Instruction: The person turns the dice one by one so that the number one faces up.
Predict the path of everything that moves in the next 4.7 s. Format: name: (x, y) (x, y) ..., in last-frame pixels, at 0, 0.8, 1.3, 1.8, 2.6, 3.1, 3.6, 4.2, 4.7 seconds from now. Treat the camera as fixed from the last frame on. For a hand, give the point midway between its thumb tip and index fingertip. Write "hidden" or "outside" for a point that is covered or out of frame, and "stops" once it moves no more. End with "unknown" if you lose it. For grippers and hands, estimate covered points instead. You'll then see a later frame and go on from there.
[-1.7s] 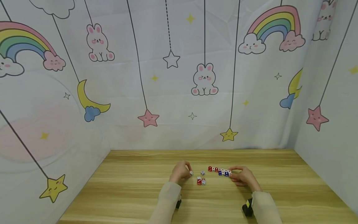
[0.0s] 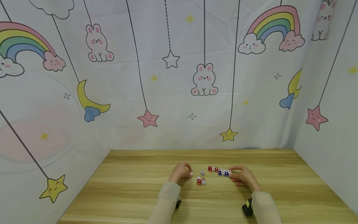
white die: (191, 174) (211, 171) (215, 174) stops
left hand: (189, 173) (207, 171) (211, 173) (207, 174) (211, 175) (202, 170) (198, 170) (197, 172) (193, 171)

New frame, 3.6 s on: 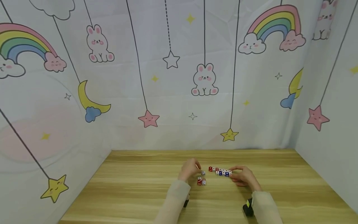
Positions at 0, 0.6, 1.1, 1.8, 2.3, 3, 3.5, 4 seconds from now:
white die: (203, 173) (200, 173) (197, 175) stops
left hand: (198, 170) (197, 172) (194, 172) stops

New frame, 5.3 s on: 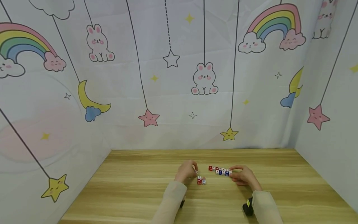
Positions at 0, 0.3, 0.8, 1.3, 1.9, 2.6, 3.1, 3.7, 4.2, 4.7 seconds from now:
white die: (197, 172) (196, 172) (197, 172) (212, 170) stops
left hand: (194, 172) (194, 172) (193, 172) (208, 171) (209, 171) (209, 174) (209, 174) (198, 173) (197, 175) (192, 171)

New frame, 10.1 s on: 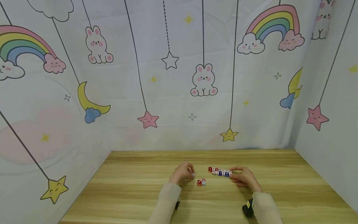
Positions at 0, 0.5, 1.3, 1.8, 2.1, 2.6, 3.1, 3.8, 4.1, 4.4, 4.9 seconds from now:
white die: (193, 174) (193, 175) (192, 176) (194, 174) (195, 175) (195, 175) (195, 176) (207, 172) (209, 173) stops
left hand: (191, 174) (191, 173) (190, 175) (191, 175) (192, 174) (192, 173) (192, 176) (204, 173) (204, 173) (205, 171) (200, 171)

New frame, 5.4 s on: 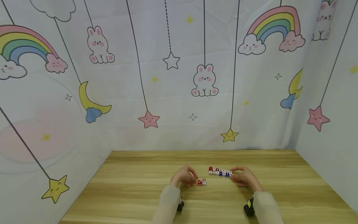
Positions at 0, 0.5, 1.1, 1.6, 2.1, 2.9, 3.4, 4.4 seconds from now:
red die: (200, 183) (200, 182) (196, 177) (197, 178) (197, 179) (197, 180) (201, 171) (207, 172)
left hand: (194, 178) (195, 181) (192, 177) (195, 175) (195, 176) (193, 179) (198, 173) (202, 171)

